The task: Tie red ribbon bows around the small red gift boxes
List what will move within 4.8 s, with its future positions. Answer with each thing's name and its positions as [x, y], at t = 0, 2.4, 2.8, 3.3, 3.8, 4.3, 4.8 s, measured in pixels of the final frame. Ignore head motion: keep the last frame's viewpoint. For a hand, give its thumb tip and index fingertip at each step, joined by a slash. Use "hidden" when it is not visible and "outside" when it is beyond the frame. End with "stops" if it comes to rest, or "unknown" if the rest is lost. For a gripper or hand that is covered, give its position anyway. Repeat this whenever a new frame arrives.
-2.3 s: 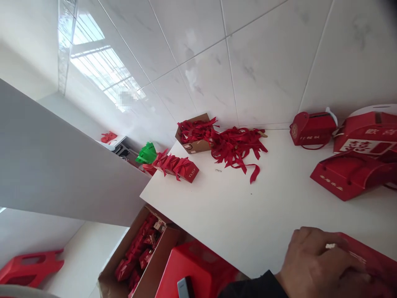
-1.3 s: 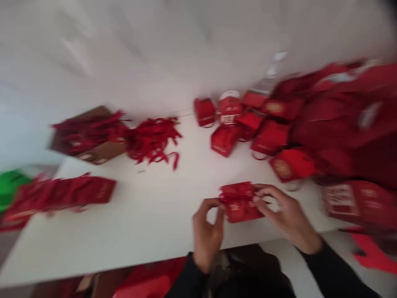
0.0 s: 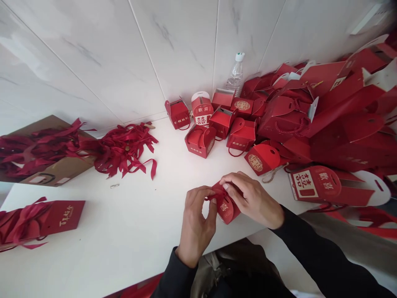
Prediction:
small red gift box: [225, 204] hidden hidden hidden [217, 210] [218, 206] [217, 205]

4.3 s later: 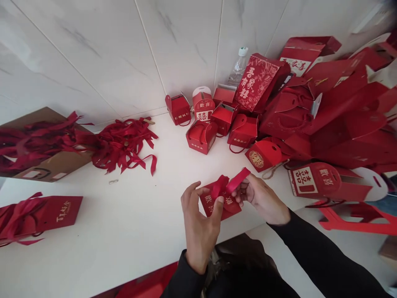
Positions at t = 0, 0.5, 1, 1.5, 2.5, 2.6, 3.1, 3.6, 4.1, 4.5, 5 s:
small red gift box: [221, 201] [220, 200] [219, 203] [216, 200] [220, 201] [220, 201] [219, 201] [220, 196] [220, 199] [227, 198] [230, 201]
red satin ribbon: [225, 185] [216, 188] [214, 184] [218, 185] [217, 184] [219, 182] [218, 184] [217, 171] [217, 190] [219, 186] [222, 185]
left hand: [216, 196]/[211, 194] [202, 196]/[201, 190] [208, 195]/[213, 188] [214, 199]/[217, 192] [203, 189]/[211, 190] [212, 191]/[214, 191] [197, 189]/[202, 187] [186, 185]/[197, 177] [190, 191]/[198, 192] [209, 186]/[218, 194] [226, 191]/[225, 187]
right hand: [240, 170]/[236, 190] [246, 168]/[238, 187] [222, 193]/[218, 196] [226, 190]/[224, 191] [237, 178]/[235, 187] [236, 179]/[235, 186] [240, 174]/[239, 183] [247, 172]/[241, 180] [240, 178]/[235, 177] [234, 184]/[228, 184] [233, 183]/[228, 185]

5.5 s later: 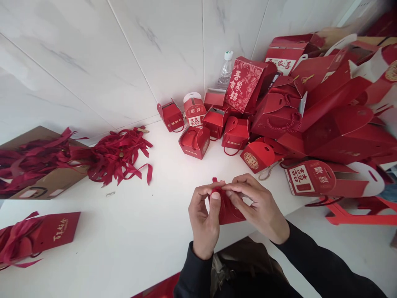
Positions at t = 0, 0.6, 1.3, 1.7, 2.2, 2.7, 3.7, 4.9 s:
small red gift box: [227, 208] [231, 211] [237, 209] [235, 210] [234, 209] [237, 209] [233, 206] [230, 208]
red satin ribbon: [218, 190] [222, 188] [226, 191] [229, 189] [230, 193] [229, 194] [229, 188] [227, 204]
left hand: [217, 194]/[217, 195] [224, 193]/[228, 188] [227, 193]/[231, 191] [227, 193]/[232, 189] [230, 200]/[231, 196] [227, 199]/[232, 188] [222, 201]/[226, 199] [214, 210]/[213, 200]
right hand: [231, 192]/[222, 190] [230, 196]/[228, 198] [233, 189]/[224, 187] [236, 201]/[233, 203] [241, 196]/[230, 186] [237, 195]/[235, 197] [242, 191]/[237, 190] [244, 189]/[244, 192]

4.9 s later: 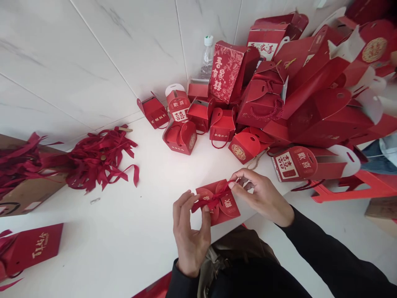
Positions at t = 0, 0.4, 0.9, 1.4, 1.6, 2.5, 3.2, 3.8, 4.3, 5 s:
left hand: [202, 206]/[201, 197] [200, 207]/[202, 206] [212, 211]/[213, 203] [204, 210]/[204, 203] [197, 209]/[195, 203] [195, 220]/[191, 205] [202, 207]/[210, 200] [203, 207]/[202, 194] [202, 209]/[200, 213] [201, 210]/[203, 214]
right hand: [231, 183]/[232, 185] [232, 183]/[238, 191] [230, 186]/[228, 184] [230, 186]/[230, 190] [230, 188]/[229, 191] [236, 194]/[235, 178] [216, 212]/[211, 213] [239, 192]/[233, 195] [227, 189]/[225, 188] [226, 184]/[225, 186]

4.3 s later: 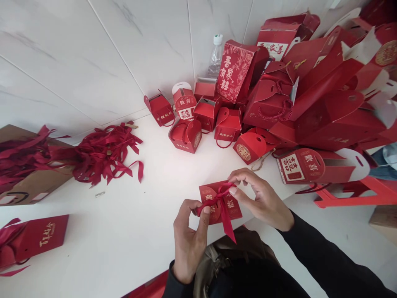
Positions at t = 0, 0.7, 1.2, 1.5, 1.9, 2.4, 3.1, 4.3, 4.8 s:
small red gift box: [220, 203] [224, 202] [218, 210] [215, 208] [218, 204] [177, 214] [159, 230] [162, 226] [166, 224]
red satin ribbon: [220, 197] [223, 196] [221, 204] [219, 209] [221, 198] [173, 208] [156, 222] [159, 223] [163, 219]
left hand: [206, 206]/[204, 210] [205, 207]/[206, 211] [219, 221]/[199, 196] [226, 221]/[199, 191] [219, 228]/[193, 190] [183, 232]/[156, 216] [160, 234]/[151, 219] [156, 242]/[146, 225] [168, 238]/[161, 230]

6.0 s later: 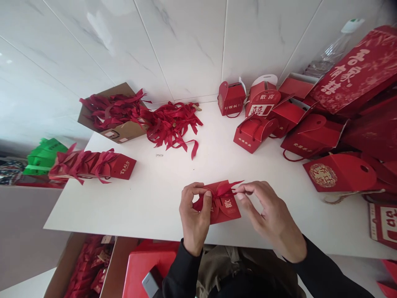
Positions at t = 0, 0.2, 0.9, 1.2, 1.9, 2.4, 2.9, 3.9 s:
small red gift box: [221, 203] [224, 206] [219, 211] [221, 206] [222, 205] [223, 205] [217, 207] [222, 206]
red satin ribbon: [219, 194] [222, 196] [218, 202] [222, 200] [224, 199] [221, 201] [213, 202] [223, 201]
left hand: [207, 191]/[208, 193] [208, 194]/[208, 195] [209, 198]/[210, 199] [206, 194]/[208, 195] [208, 199]/[205, 188] [211, 206]/[210, 195] [202, 206]/[203, 209] [202, 207]/[200, 197]

